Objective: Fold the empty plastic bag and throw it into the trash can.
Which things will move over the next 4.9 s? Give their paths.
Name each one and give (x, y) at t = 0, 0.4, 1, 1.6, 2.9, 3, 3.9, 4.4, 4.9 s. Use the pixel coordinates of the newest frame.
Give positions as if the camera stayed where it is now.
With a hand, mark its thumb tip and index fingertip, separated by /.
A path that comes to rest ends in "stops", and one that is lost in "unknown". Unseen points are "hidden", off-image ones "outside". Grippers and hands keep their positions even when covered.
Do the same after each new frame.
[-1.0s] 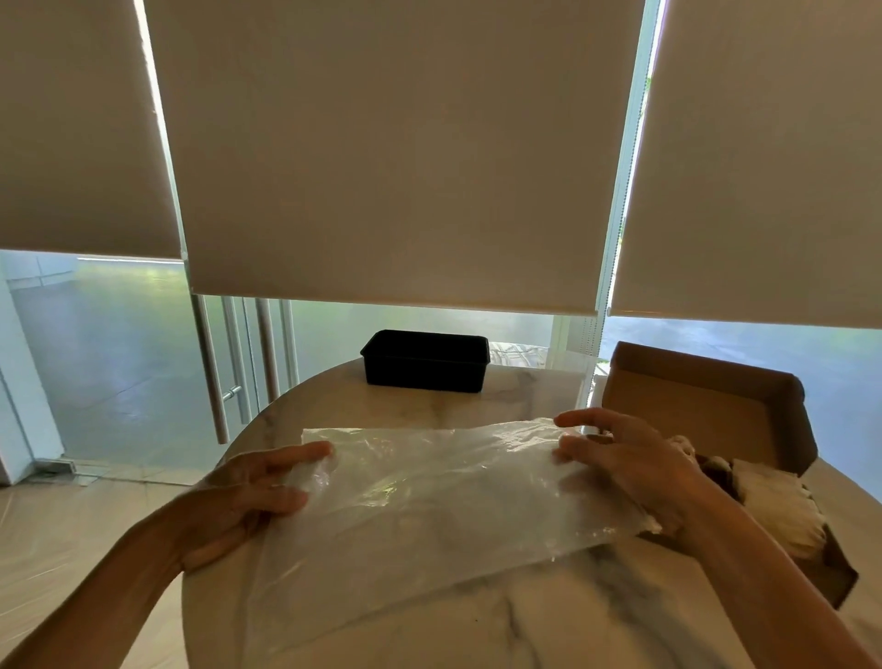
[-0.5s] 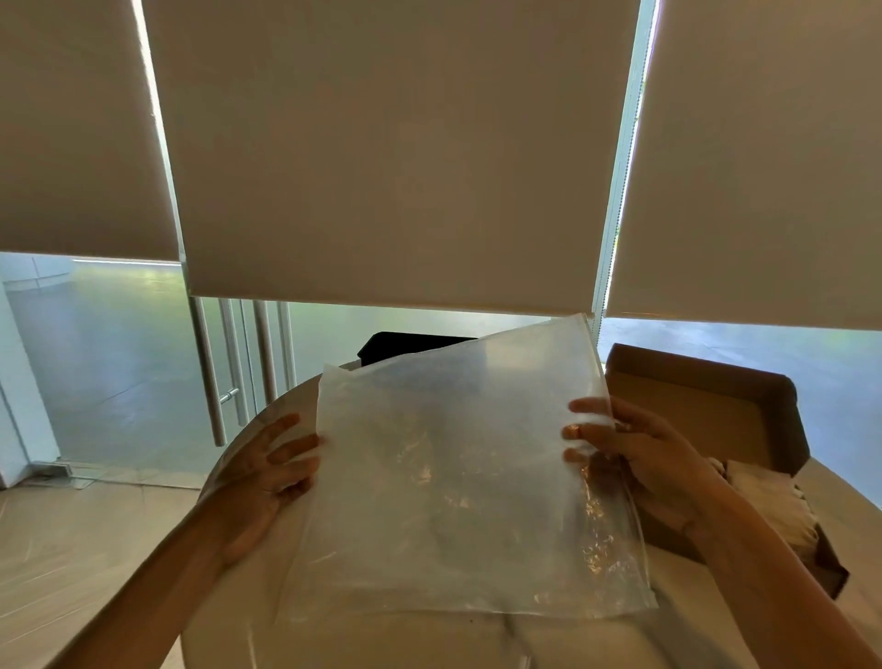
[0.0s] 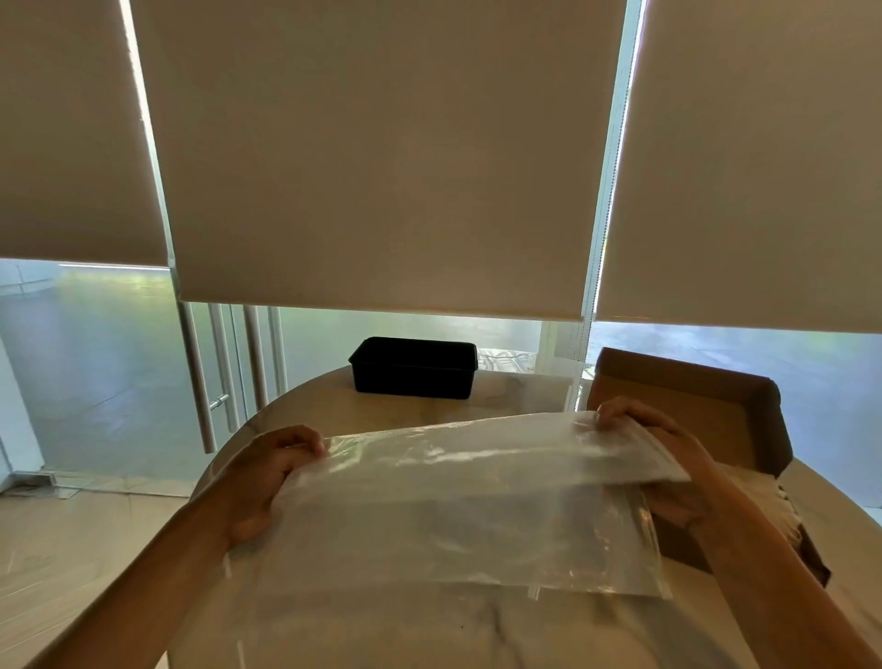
clear plastic bag: (462, 508) (490, 542) (442, 473) (467, 460) (474, 469) (483, 465) (476, 468) (477, 542) (317, 522)
left hand: (323, 457)/(327, 452) (342, 405)/(347, 435) (440, 420)/(454, 379) (441, 408)/(447, 353) (444, 444)/(462, 398) (448, 442)/(464, 396) (412, 445)/(438, 432) (455, 532)/(441, 537) (319, 554)/(289, 515)
right hand: (600, 426)/(600, 428) (600, 439)/(613, 445) (595, 376)/(548, 400) (515, 426)/(514, 389) (577, 428)/(507, 427) (526, 483)/(510, 444) (530, 442)/(517, 439) (521, 485)/(526, 506) (363, 504)/(328, 500)

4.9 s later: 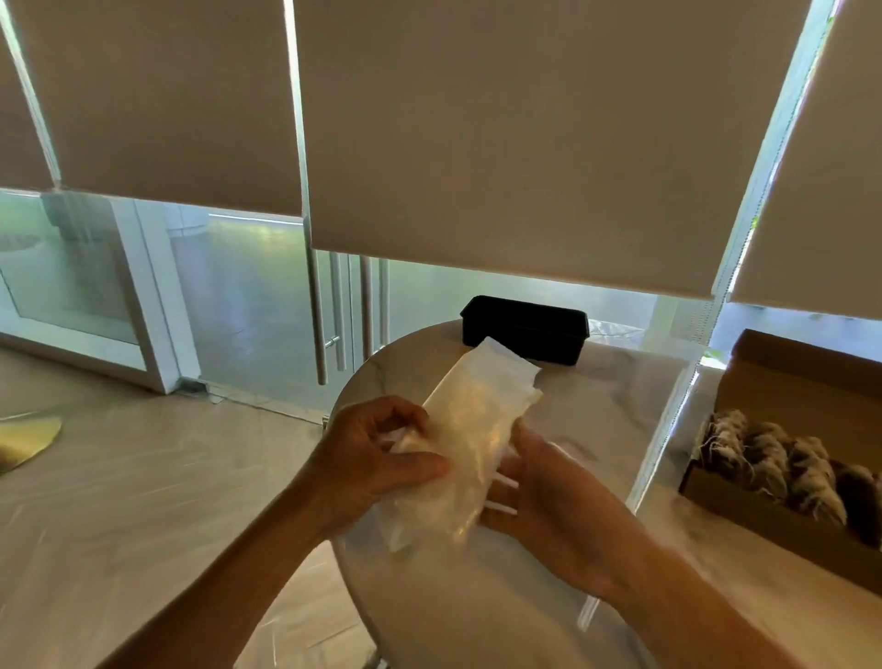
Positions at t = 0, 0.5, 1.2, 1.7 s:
clear plastic bag: (459, 441) (201, 503) outside outside
left hand: (461, 467)/(433, 432) (207, 509)/(209, 457) outside outside
right hand: (512, 429)/(462, 427) (239, 504)/(219, 458) (146, 624)/(103, 662) outside

